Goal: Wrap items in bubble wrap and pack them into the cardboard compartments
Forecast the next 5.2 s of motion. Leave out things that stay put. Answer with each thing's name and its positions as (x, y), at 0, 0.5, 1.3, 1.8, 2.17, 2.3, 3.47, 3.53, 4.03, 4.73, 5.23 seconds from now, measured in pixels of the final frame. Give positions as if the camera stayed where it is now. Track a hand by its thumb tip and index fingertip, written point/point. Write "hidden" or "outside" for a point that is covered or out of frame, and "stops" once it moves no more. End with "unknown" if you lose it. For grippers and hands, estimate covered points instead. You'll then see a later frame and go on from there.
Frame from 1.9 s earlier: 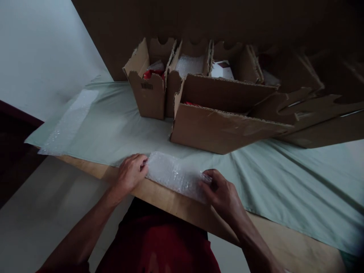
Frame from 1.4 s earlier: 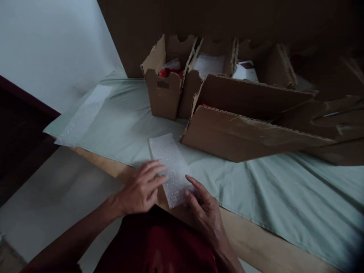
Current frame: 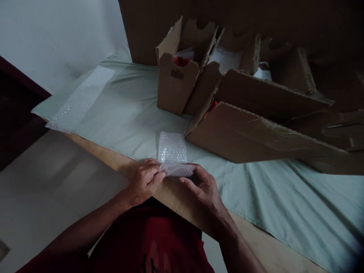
folded bubble wrap strip: (173, 159) (174, 160) (173, 158) (171, 153) (171, 164) (167, 172) (189, 190) (189, 192) (237, 189) (304, 86) (234, 116)
cardboard bin with red packets: (259, 121) (259, 121) (259, 121) (259, 121) (259, 121) (259, 121) (259, 121) (259, 121) (259, 121) (258, 137) (255, 137)
left hand: (163, 170)/(166, 176) (169, 173)/(170, 174) (158, 164)/(160, 150) (158, 162)/(161, 150) (159, 181)/(163, 169) (166, 188)/(171, 172) (184, 197)/(187, 186) (184, 196)/(188, 187) (207, 160)/(216, 137) (204, 134)/(220, 131) (206, 136)/(218, 132)
right hand: (180, 175)/(181, 171) (180, 177)/(181, 174) (186, 172)/(189, 159) (175, 171)/(168, 166) (180, 175)/(172, 177) (176, 183)/(172, 191) (195, 188)/(192, 186) (196, 190)/(193, 186) (265, 187)/(258, 184) (337, 86)/(324, 91) (242, 114)/(237, 116)

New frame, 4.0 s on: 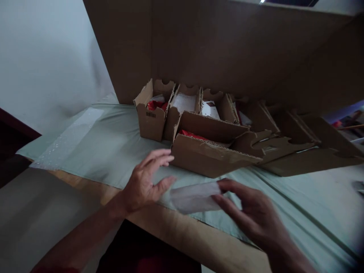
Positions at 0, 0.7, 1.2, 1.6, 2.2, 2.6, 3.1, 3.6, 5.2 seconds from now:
folded bubble wrap strip: (197, 197) (213, 125) (191, 141) (184, 145) (186, 147) (206, 149) hidden hidden hidden
cardboard bin with red packets: (213, 147) (214, 154) (211, 154) (211, 153) (211, 153) (207, 150) (206, 151) (206, 151) (194, 170)
left hand: (173, 176)/(177, 159) (172, 156)/(182, 153) (174, 158)/(181, 154) (174, 158)/(180, 154) (173, 158)/(180, 154) (173, 147)/(178, 143) (177, 147)/(171, 135) (181, 147)/(178, 140) (155, 182)/(156, 174)
right hand: (215, 192)/(213, 191) (231, 123)/(228, 125) (198, 139)/(195, 140) (185, 145)/(184, 148) (185, 143)/(186, 145) (262, 148)/(257, 143) (239, 166)/(240, 155) (236, 160)/(235, 154) (225, 200)/(222, 188)

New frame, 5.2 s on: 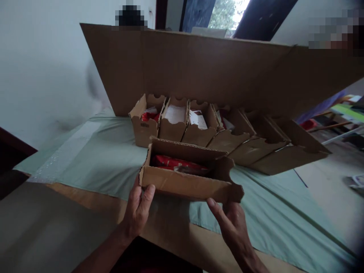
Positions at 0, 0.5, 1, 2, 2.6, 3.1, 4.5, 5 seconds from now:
cardboard bin with red packets: (188, 174) (175, 172) (79, 160) hidden (121, 119) stops
right hand: (214, 199)/(213, 189) (202, 192)/(202, 174) (120, 151)/(129, 129) (137, 172)/(133, 166) (138, 171)/(134, 167) (140, 161)/(135, 157) (151, 136)/(146, 129) (158, 171)/(155, 170)

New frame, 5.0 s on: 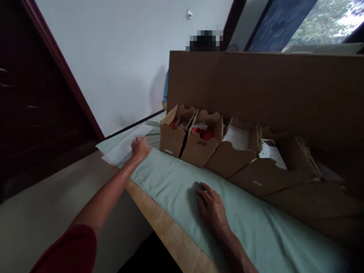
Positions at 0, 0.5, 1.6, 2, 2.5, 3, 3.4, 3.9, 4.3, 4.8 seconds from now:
large bubble wrap sheet: (126, 146) (131, 142) (197, 233) (242, 262) (241, 252) (238, 252) (245, 253) (242, 243) (241, 235) (233, 231)
left hand: (149, 146)/(148, 138) (133, 141)/(131, 144) (171, 223)/(188, 209) outside (185, 191)/(181, 190) (186, 194)/(186, 191) (185, 205)/(184, 189) (192, 204)/(189, 200) (188, 197)/(187, 192) (185, 195)/(186, 186)
right hand: (199, 195)/(194, 192) (199, 195)/(194, 192) (226, 220)/(213, 215) (248, 230)/(242, 222) outside/(310, 268) outside outside outside outside outside

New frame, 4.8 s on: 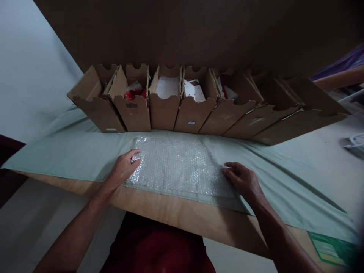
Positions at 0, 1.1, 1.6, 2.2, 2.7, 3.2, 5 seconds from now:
large bubble wrap sheet: (177, 165) (177, 166) (177, 166) (177, 166) (177, 166) (177, 166) (56, 141)
left hand: (139, 160)/(140, 152) (106, 167)/(105, 156) (125, 158)/(124, 158) (104, 127)/(90, 111) (100, 106)/(99, 98) (117, 137)/(117, 125) (56, 129)/(51, 133)

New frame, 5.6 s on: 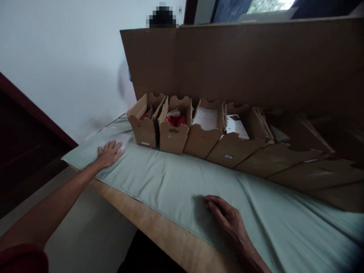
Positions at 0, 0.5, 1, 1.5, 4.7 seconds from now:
left hand: (121, 150)/(120, 144) (160, 180)/(162, 167) (230, 200)/(231, 186) (228, 206)/(228, 191) (233, 201)/(234, 185)
right hand: (209, 200)/(204, 199) (209, 207)/(201, 204) (270, 235)/(259, 223) outside outside

